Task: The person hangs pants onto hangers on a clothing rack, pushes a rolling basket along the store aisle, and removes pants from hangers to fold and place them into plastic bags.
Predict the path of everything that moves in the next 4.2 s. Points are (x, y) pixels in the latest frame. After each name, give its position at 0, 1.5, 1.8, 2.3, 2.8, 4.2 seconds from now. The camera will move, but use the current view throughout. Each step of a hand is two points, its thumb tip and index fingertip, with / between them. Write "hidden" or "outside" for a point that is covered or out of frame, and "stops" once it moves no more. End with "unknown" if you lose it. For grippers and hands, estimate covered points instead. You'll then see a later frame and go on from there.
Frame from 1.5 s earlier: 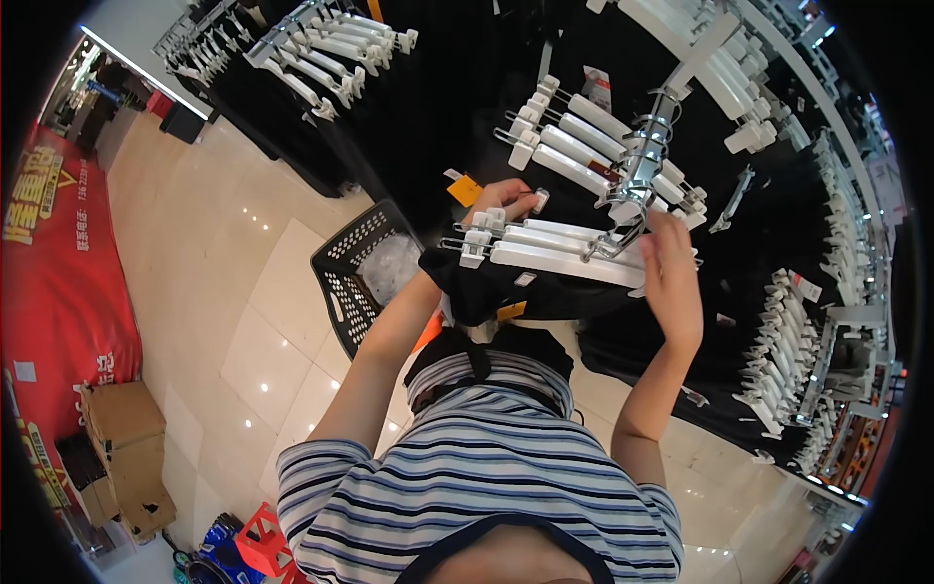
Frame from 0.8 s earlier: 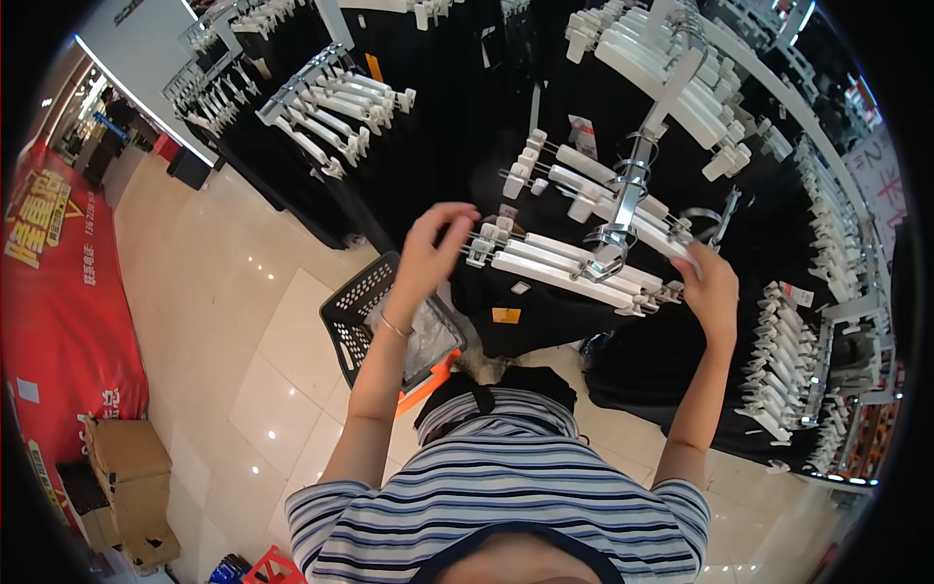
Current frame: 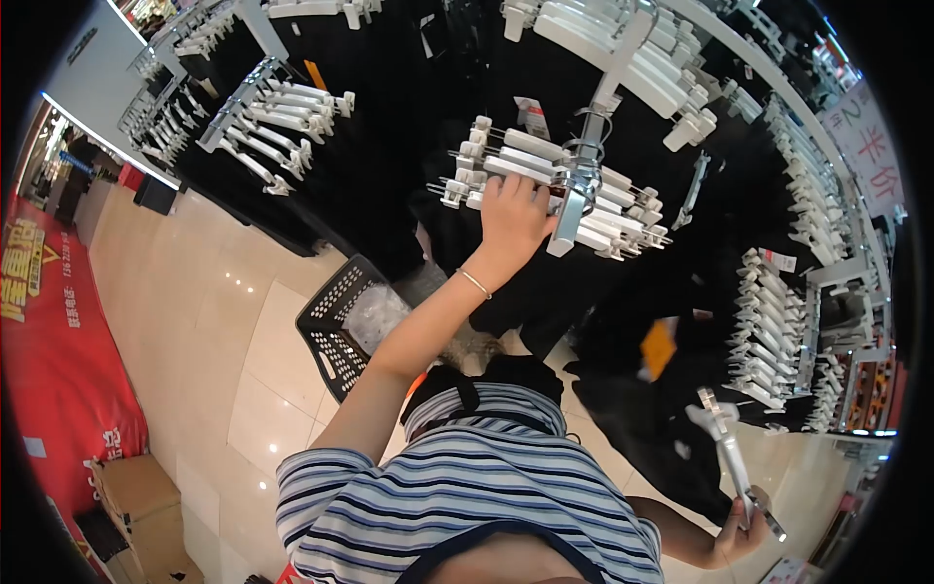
black pants on white clip hanger with orange tag: (686, 438) (514, 283) (514, 298) (508, 300) (507, 291) (516, 288)
black pants on white clip hanger: (558, 223) (515, 237) (515, 237) (515, 237) (507, 266) (514, 268)
black pants on white clip hanger: (562, 210) (503, 233) stops
black pants on white clip hanger: (566, 197) (523, 214) stops
left hand: (547, 210)/(547, 192) (468, 307)/(459, 288) (466, 334)/(458, 319) (450, 334)/(434, 305) (434, 310)/(414, 291) (447, 312)/(432, 279)
right hand: (744, 498)/(749, 495) (532, 285)/(562, 252) (522, 307)/(570, 247) (511, 310)/(564, 247) (515, 310)/(564, 265) (518, 301)/(573, 235)

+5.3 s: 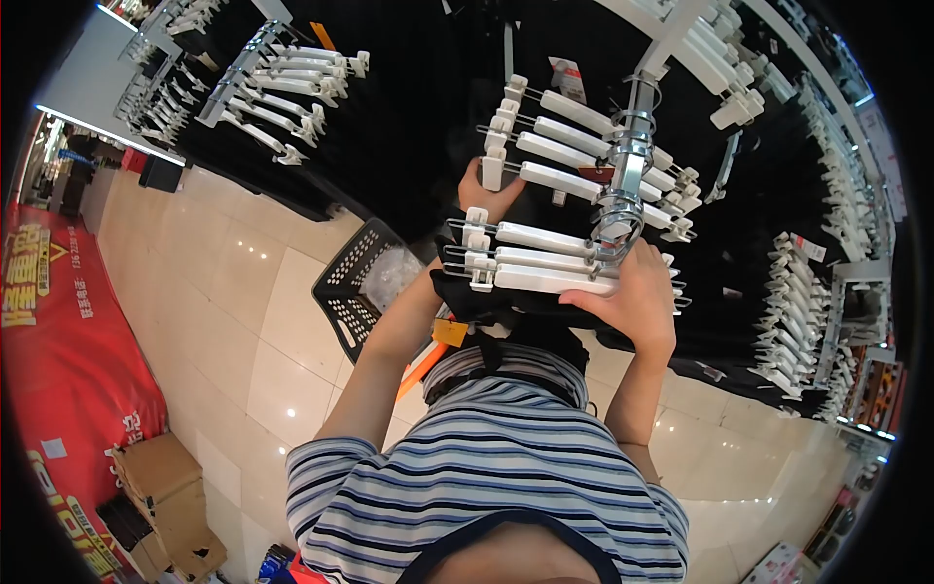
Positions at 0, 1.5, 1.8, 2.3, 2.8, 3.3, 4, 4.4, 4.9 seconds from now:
black pants on white clip hanger with orange tag: (558, 283) (558, 266) (557, 259) (558, 274) (572, 271) (575, 272) (572, 258) (567, 269) (570, 266)
black pants on white clip hanger: (560, 263) (558, 248) (559, 243) (559, 253) (569, 251) (572, 254) (571, 239) stops
black pants on white clip hanger: (563, 244) (557, 230) (559, 226) (559, 237) (567, 232) (567, 236) (567, 221) stops
black pants on white clip hanger: (572, 185) (562, 214) (564, 214) (561, 226) (570, 219) (569, 221) (569, 209) (575, 220) (572, 210)
black pants on white clip hanger: (584, 161) (584, 161) (566, 193) (564, 206) (571, 200) (571, 200) (568, 190) (576, 203) (571, 193)
black pants on white clip hanger: (593, 145) (593, 145) (593, 145) (593, 145) (586, 137) (585, 143) (585, 143) (582, 193) (579, 175)
left hand: (525, 179)/(496, 163) (416, 190)/(448, 188) (421, 175)/(462, 165) (417, 212)/(456, 207) (429, 211)/(458, 209) (427, 211)/(458, 213) (401, 232)/(426, 209) (411, 220)/(434, 196) (427, 222)/(447, 205)
right hand: (564, 300)/(618, 250) (579, 283)/(633, 213) (577, 274)/(631, 207) (628, 246)/(637, 210) (601, 190)/(589, 147) (592, 175)/(597, 170) (642, 180)/(639, 158) (640, 204)/(642, 201) (580, 150)/(588, 157)

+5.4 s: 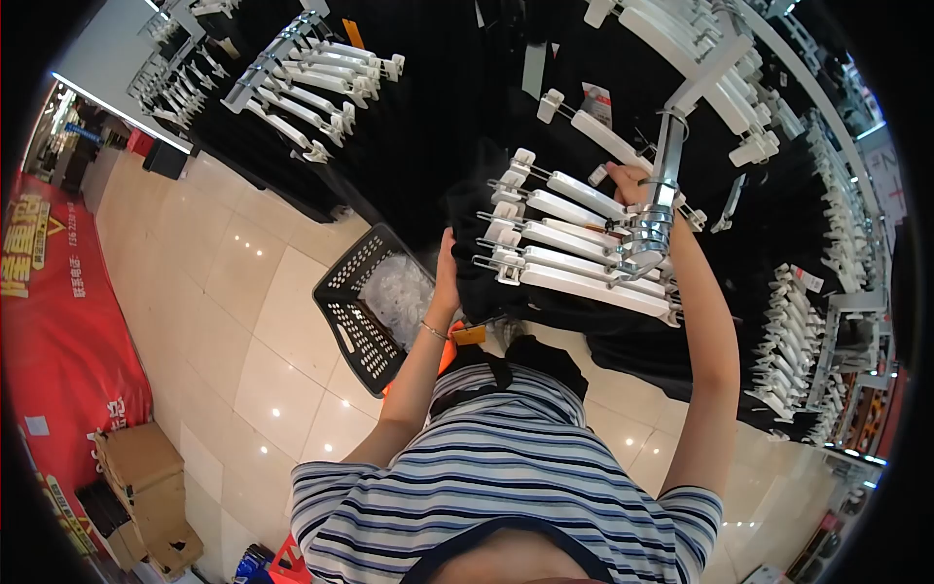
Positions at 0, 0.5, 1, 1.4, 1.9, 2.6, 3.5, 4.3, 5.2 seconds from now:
black pants on white clip hanger with orange tag: (584, 286) (585, 274) (604, 211) (609, 237) (589, 228) (599, 244) (599, 244) (599, 244) hidden
black pants on white clip hanger: (584, 269) (590, 256) (609, 198) (612, 221) (596, 212) (604, 231) (604, 231) hidden hidden
black pants on white clip hanger: (585, 250) (594, 237) (616, 182) (620, 206) (605, 197) (610, 214) (610, 214) hidden hidden
black pants on white clip hanger: (590, 237) (600, 225) (621, 172) (623, 193) (610, 185) (615, 198) (615, 198) hidden hidden
black pants on white clip hanger: (590, 219) (603, 209) (626, 160) (627, 177) (615, 169) (620, 179) (620, 179) hidden hidden
black pants on white clip hanger: (598, 201) (611, 194) (632, 150) (635, 167) (622, 159) (625, 167) (625, 167) hidden hidden
gray rolling basket with orange handle: (378, 305) (378, 305) (378, 305) (378, 305) (378, 305) (386, 319) (364, 320) (274, 293) (201, 243)
left hand: (451, 246)/(468, 227) (532, 282)/(483, 192) (558, 195)/(513, 129) (551, 208)/(529, 173) (531, 215)/(497, 178) (417, 372)/(419, 396) (404, 355)/(410, 368) (305, 320)/(296, 319) (207, 252)/(203, 253)
right hand: (607, 160)/(614, 196) (621, 298)/(658, 256) (638, 244)/(656, 214) (674, 222)/(669, 222) (594, 249)/(633, 244) (488, 354)/(481, 320) (432, 358)/(414, 351) (320, 304)/(308, 295) (221, 242)/(215, 235)

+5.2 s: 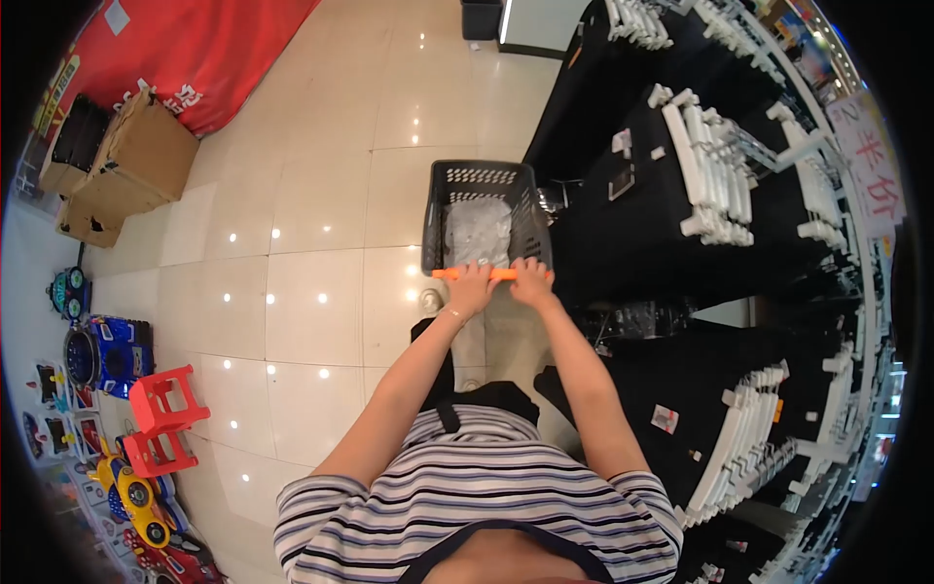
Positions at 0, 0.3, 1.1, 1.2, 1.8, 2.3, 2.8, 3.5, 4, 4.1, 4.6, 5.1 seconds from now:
gray rolling basket with orange handle: (483, 222) (471, 147) (487, 59) (491, 55) (517, 31) (540, 12) (581, 11) (640, 27) (674, 44) (682, 49) (714, 82) (741, 119)
left hand: (497, 282)/(489, 269) (483, 218)/(486, 201) (474, 114)/(475, 103) (471, 107)/(471, 98) (483, 60)/(484, 56) (508, 39)/(512, 35) (548, 24)/(551, 22) (608, 30)/(612, 31) (644, 40)/(648, 42) (652, 44)/(656, 47) (688, 70)/(691, 73) (721, 106)/(723, 109)
right hand: (514, 288)/(516, 268) (512, 217)/(512, 204) (498, 116)/(501, 107) (494, 112)/(497, 103) (497, 73)/(503, 64) (522, 46)/(528, 41) (553, 30)/(561, 29) (615, 35)/(620, 35) (648, 44)/(653, 46) (655, 47)/(660, 50) (686, 72)/(691, 76) (714, 106)/(720, 113)

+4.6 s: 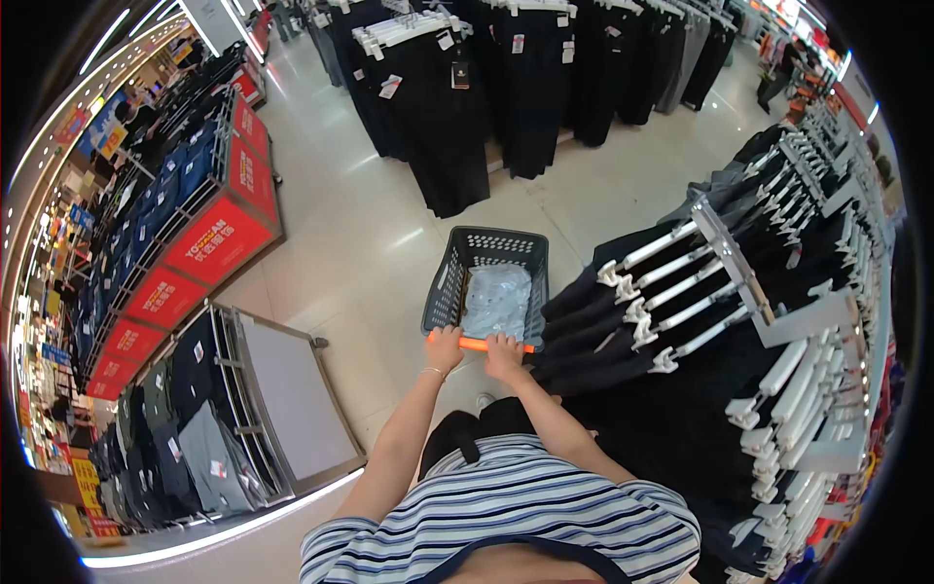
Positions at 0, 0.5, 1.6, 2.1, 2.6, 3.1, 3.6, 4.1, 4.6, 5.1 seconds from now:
gray rolling basket with orange handle: (489, 289) (515, 230) (586, 166) (616, 146) (632, 136) (642, 132) (645, 129) (652, 125) (662, 118) (654, 111)
clear plastic bag: (498, 301) (498, 301) (498, 301) (498, 301) (498, 301) (498, 301) (633, 161) (662, 102) (676, 43) (639, 34)
left hand: (456, 346)/(459, 336) (472, 239)/(477, 235) (558, 135)/(559, 134) (600, 113)/(603, 111) (625, 105)/(624, 102) (632, 99)/(632, 96) (630, 98)/(633, 96) (644, 93)/(645, 91) (664, 94)/(662, 89) (625, 18)/(604, 10)
right hand: (489, 359)/(489, 342) (497, 262)/(503, 245) (567, 153)/(571, 142) (612, 128)/(615, 120) (639, 115)/(636, 115) (660, 149)/(661, 155) (649, 166)/(649, 171) (671, 107)/(674, 107) (701, 52)/(698, 51) (676, 33)/(673, 34)

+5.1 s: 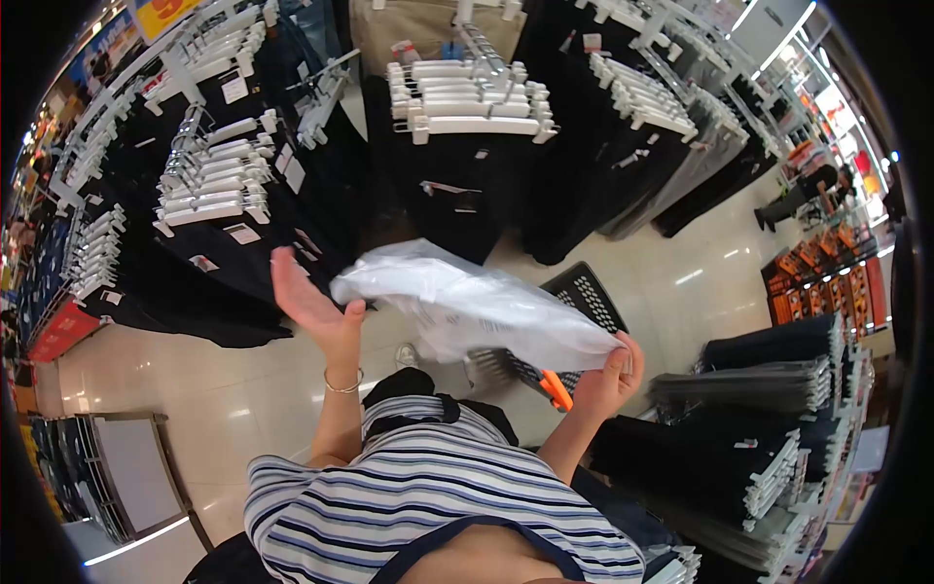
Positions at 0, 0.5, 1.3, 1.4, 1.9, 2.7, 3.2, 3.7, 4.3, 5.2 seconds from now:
clear plastic bag: (474, 307) (436, 261) (347, 224) (374, 219) (400, 223) (394, 227) (375, 253) (372, 261) (371, 285) (363, 288)
black pants: (464, 193) (464, 193) (464, 193) (464, 193) (454, 213) (434, 211) (419, 241) (394, 272) (400, 303) (412, 320)
white clip hanger: (476, 127) (476, 127) (477, 124) (477, 126) (464, 122) (450, 122) (460, 109) (449, 105) stops
left hand: (366, 298)/(279, 260) (393, 314)/(390, 238) (408, 166)/(386, 154) (411, 161)/(389, 148) (407, 176)/(400, 171) (374, 181)/(367, 182) (369, 212)/(369, 200) (339, 224)/(337, 215) (349, 265)/(357, 248) (353, 271)/(362, 256)
right hand: (624, 352)/(621, 334) (522, 238)/(515, 232) (423, 130)/(423, 105) (420, 131)/(420, 108) (417, 128)/(414, 109) (509, 146)/(511, 136) (517, 146)/(523, 133) (440, 212)/(435, 206) (380, 247)/(360, 252) (417, 270)/(399, 266)

